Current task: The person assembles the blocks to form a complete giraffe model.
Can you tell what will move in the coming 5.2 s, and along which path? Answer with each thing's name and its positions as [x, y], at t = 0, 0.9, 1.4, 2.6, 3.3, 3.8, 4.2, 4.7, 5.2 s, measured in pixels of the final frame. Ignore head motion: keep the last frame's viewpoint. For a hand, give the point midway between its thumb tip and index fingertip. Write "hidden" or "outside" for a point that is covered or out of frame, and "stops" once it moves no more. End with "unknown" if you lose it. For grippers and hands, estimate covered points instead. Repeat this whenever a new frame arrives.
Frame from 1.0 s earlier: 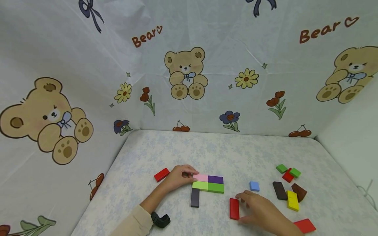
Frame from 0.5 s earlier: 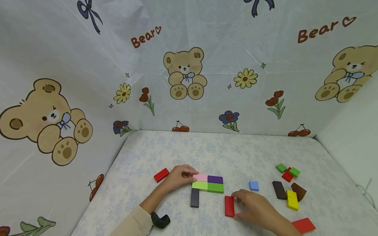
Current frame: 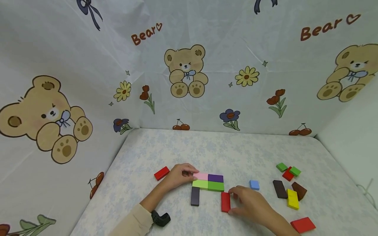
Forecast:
light blue square block: [255, 185] [255, 185] [255, 185] [254, 185] [235, 195] [212, 216] [203, 217] [200, 214] [198, 214]
right hand: [231, 206] [228, 204] [228, 204] [258, 189] [239, 202] [217, 221] [208, 221] [203, 218] [203, 220]

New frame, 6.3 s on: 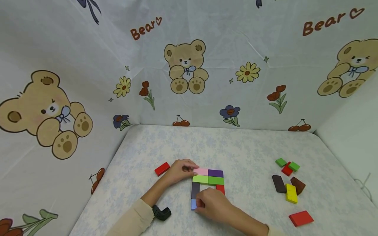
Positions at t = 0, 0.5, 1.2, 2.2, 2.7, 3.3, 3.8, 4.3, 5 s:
green square block: [294, 166] [294, 166] [294, 166] [294, 166] [294, 166] [294, 166] [293, 160] [272, 159] [237, 169]
right hand: [199, 213] [203, 208] [234, 176] [291, 154] [300, 162] [299, 167] [297, 163] [274, 160] [238, 172]

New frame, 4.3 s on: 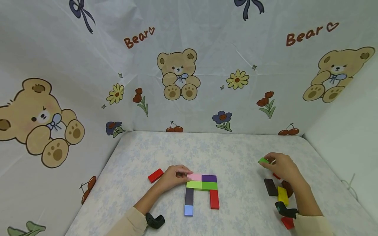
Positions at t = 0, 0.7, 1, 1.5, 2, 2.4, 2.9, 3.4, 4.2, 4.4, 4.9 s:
green square block: [263, 161] [230, 172] [225, 184] [222, 211] [221, 220] [220, 217] [217, 214] stops
right hand: [265, 163] [231, 176] [226, 188] [223, 216] [221, 225] [225, 222] [224, 220] [222, 219] [233, 198] [245, 190] [269, 188]

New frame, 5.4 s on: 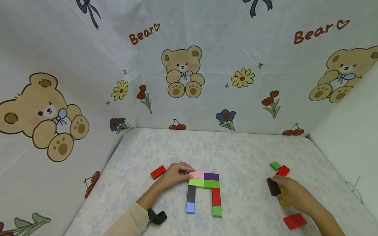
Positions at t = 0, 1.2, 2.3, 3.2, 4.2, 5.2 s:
dark brown rectangular block: [273, 187] [240, 182] [224, 178] stops
right hand: [277, 191] [243, 186] [227, 182] [227, 182] [273, 186] [287, 198]

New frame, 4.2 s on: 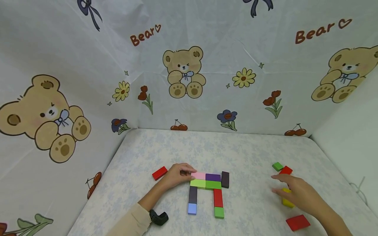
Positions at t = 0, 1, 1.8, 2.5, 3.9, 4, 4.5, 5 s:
yellow rectangular block: [288, 198] [287, 197] [279, 196] [271, 192] [235, 166] [234, 166] [234, 166] [228, 164]
right hand: [275, 187] [289, 199] [281, 201] [274, 195] [238, 168] [238, 168] [238, 164] [231, 163]

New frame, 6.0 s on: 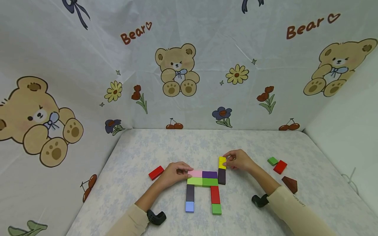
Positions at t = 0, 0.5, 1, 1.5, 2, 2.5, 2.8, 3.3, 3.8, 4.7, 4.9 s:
wide red block: [290, 217] [290, 217] [290, 217] [290, 217] [294, 217] [287, 213] [288, 213] [272, 191] [252, 171] [237, 155] [236, 155]
right hand: [226, 162] [239, 157] [272, 167] [293, 187] [299, 212] [287, 215] [288, 216] [273, 192] [254, 173] [238, 156] [237, 156]

